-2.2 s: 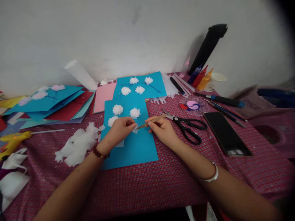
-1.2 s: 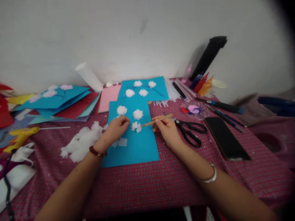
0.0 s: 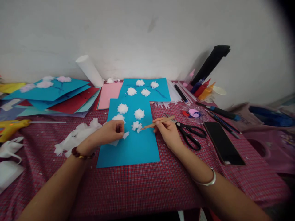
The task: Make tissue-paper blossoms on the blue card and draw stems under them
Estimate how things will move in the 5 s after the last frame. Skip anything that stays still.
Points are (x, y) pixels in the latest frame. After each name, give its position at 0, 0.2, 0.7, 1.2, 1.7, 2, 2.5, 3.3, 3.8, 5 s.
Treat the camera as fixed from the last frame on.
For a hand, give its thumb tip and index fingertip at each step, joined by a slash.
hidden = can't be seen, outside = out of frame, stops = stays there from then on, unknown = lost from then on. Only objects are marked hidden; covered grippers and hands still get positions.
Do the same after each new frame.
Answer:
flat wooden stick: (158, 123) (156, 123) (159, 124) (150, 126) (149, 128) (157, 125) (151, 128) (152, 127) (152, 130) (155, 127)
white tissue square: (126, 135) (126, 135) (126, 134) (133, 131) (129, 136) (129, 139) (129, 137) (136, 135) (141, 136) (138, 128)
left hand: (122, 134)/(122, 134) (123, 134)/(128, 129) (125, 133)/(129, 128) (130, 133)/(126, 138) (126, 135)/(131, 129) (125, 138)/(129, 134) (124, 137)/(124, 138) (133, 138)/(141, 126) (139, 135)/(136, 136) (136, 125)/(135, 128)
right hand: (156, 121)/(153, 122) (155, 122)/(151, 122) (157, 122)/(153, 123) (146, 127)/(142, 128) (146, 128)/(141, 129) (154, 125)/(150, 125) (149, 129)/(145, 129) (149, 131)/(147, 129) (148, 134)/(147, 133) (150, 127)/(144, 128)

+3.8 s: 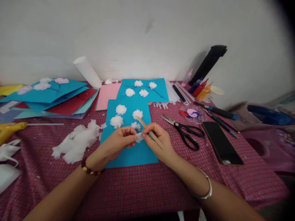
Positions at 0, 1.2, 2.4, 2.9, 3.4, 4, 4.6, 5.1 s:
flat wooden stick: (149, 131) (153, 128) (156, 126) (153, 128) (155, 128) (152, 128) (154, 125) (155, 128)
white tissue square: (139, 138) (136, 129) hidden hidden hidden hidden hidden hidden
white tissue square: (113, 144) (113, 144) (113, 144) (116, 136) (114, 134) (113, 132) (134, 130) (136, 129)
left hand: (137, 136)/(134, 137) (134, 126)/(134, 129) (112, 137)/(115, 134) (112, 137)/(110, 138) (123, 126)/(124, 126) (111, 131)/(109, 131) (132, 128)/(132, 131) (133, 128)/(134, 127)
right hand: (146, 134)/(145, 134) (148, 128)/(142, 129) (150, 125)/(146, 128) (148, 128)/(142, 131) (150, 128)/(144, 129) (148, 129)/(143, 128) (151, 125)/(146, 125) (151, 127)/(145, 128)

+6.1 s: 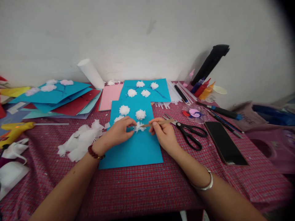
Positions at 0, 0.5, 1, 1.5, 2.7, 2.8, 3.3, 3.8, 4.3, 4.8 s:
white tissue square: hidden hidden hidden hidden (130, 123) (131, 124) (139, 128) (139, 126) hidden hidden
left hand: (132, 130)/(137, 126) (136, 128)/(138, 130) (134, 123)/(136, 124) (85, 114)/(85, 115) (131, 123)/(129, 124) (131, 125)/(130, 126) (136, 129)/(138, 123) (137, 128)/(138, 124) (125, 120)/(126, 118) (101, 128)/(101, 130)
right hand: (153, 123)/(148, 126) (154, 123)/(150, 125) (151, 122)/(147, 124) (154, 119)/(151, 121) (150, 122)/(146, 123) (150, 122)/(146, 123) (154, 120)/(151, 122) (150, 126)/(145, 129) (148, 127)/(144, 129) (154, 121)/(151, 124)

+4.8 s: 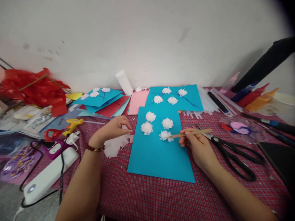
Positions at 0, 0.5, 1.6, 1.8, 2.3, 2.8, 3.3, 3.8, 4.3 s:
flat wooden stick: (190, 133) (191, 135) (191, 138) (200, 135) (184, 134) (184, 133) (191, 139) (184, 142) (196, 133)
white tissue square: (131, 139) (132, 137) (176, 139) (165, 135) (157, 133) (167, 143) (169, 140) hidden hidden
left hand: (131, 131)/(131, 132) (128, 136)/(128, 137) (174, 137)/(168, 139) (162, 133)/(159, 135) (156, 131)/(154, 133) (165, 139)/(164, 142) (165, 137)/(165, 139) (163, 130)/(162, 131) (159, 130)/(159, 134)
right hand: (186, 131)/(182, 134) (186, 133)/(181, 135) (186, 142)/(185, 141) (195, 132)/(185, 135) (181, 133)/(175, 135) (180, 131)/(174, 133) (186, 139)/(179, 143) (179, 141)/(172, 140) (196, 130)/(189, 133)

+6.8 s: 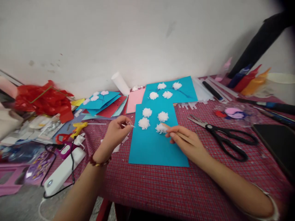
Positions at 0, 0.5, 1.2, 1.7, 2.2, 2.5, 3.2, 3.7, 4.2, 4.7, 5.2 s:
flat wooden stick: (179, 135) (169, 137) (172, 131) (176, 127) (171, 127) (174, 130) (184, 118) (180, 132) (180, 132) (178, 131) (177, 132)
white tissue square: (131, 126) (162, 142) (166, 137) (162, 142) (165, 140) (155, 132) (144, 123) (150, 131) (151, 132) stops
left hand: (132, 125)/(132, 127) (163, 144)/(162, 139) (168, 142)/(166, 145) (164, 140)/(166, 142) (158, 139)/(160, 138) (157, 136)/(159, 128) (145, 121)/(145, 124) (149, 128)/(148, 130) (149, 129)/(149, 130) stops
right hand: (171, 134)/(167, 134) (166, 143)/(167, 140) (172, 136)/(164, 135) (177, 133)/(171, 127) (172, 136)/(165, 134) (168, 136)/(165, 130) (181, 118)/(170, 115) (172, 131)/(171, 134) (172, 130)/(170, 132) (172, 130)/(169, 130) (169, 131)/(166, 133)

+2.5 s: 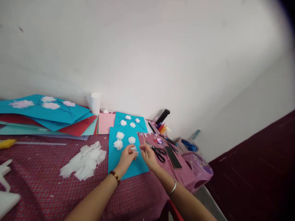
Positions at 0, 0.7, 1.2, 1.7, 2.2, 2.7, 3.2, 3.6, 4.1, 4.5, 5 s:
flat wooden stick: (146, 148) (151, 141) (147, 150) (146, 150) (145, 149) (145, 149) (144, 148) (145, 148) (146, 148) (147, 149) (145, 150)
white tissue square: (134, 150) (129, 143) (129, 150) (130, 150) (130, 152) (130, 152) (133, 150) stops
left hand: (138, 152)/(135, 147) (131, 141)/(128, 144) (129, 147)/(127, 149) (129, 148)/(127, 150) (130, 150)/(128, 152) (129, 149)/(128, 151) (132, 150)/(130, 151) stops
right hand: (142, 152)/(140, 148) (151, 140)/(145, 139) (143, 149)/(141, 151) (143, 148)/(141, 151) (142, 148)/(140, 149) (141, 149)/(139, 151) (141, 148)/(139, 149) (141, 148)/(139, 149) (142, 147)/(140, 149) (144, 146)/(142, 149) (141, 149)/(138, 151)

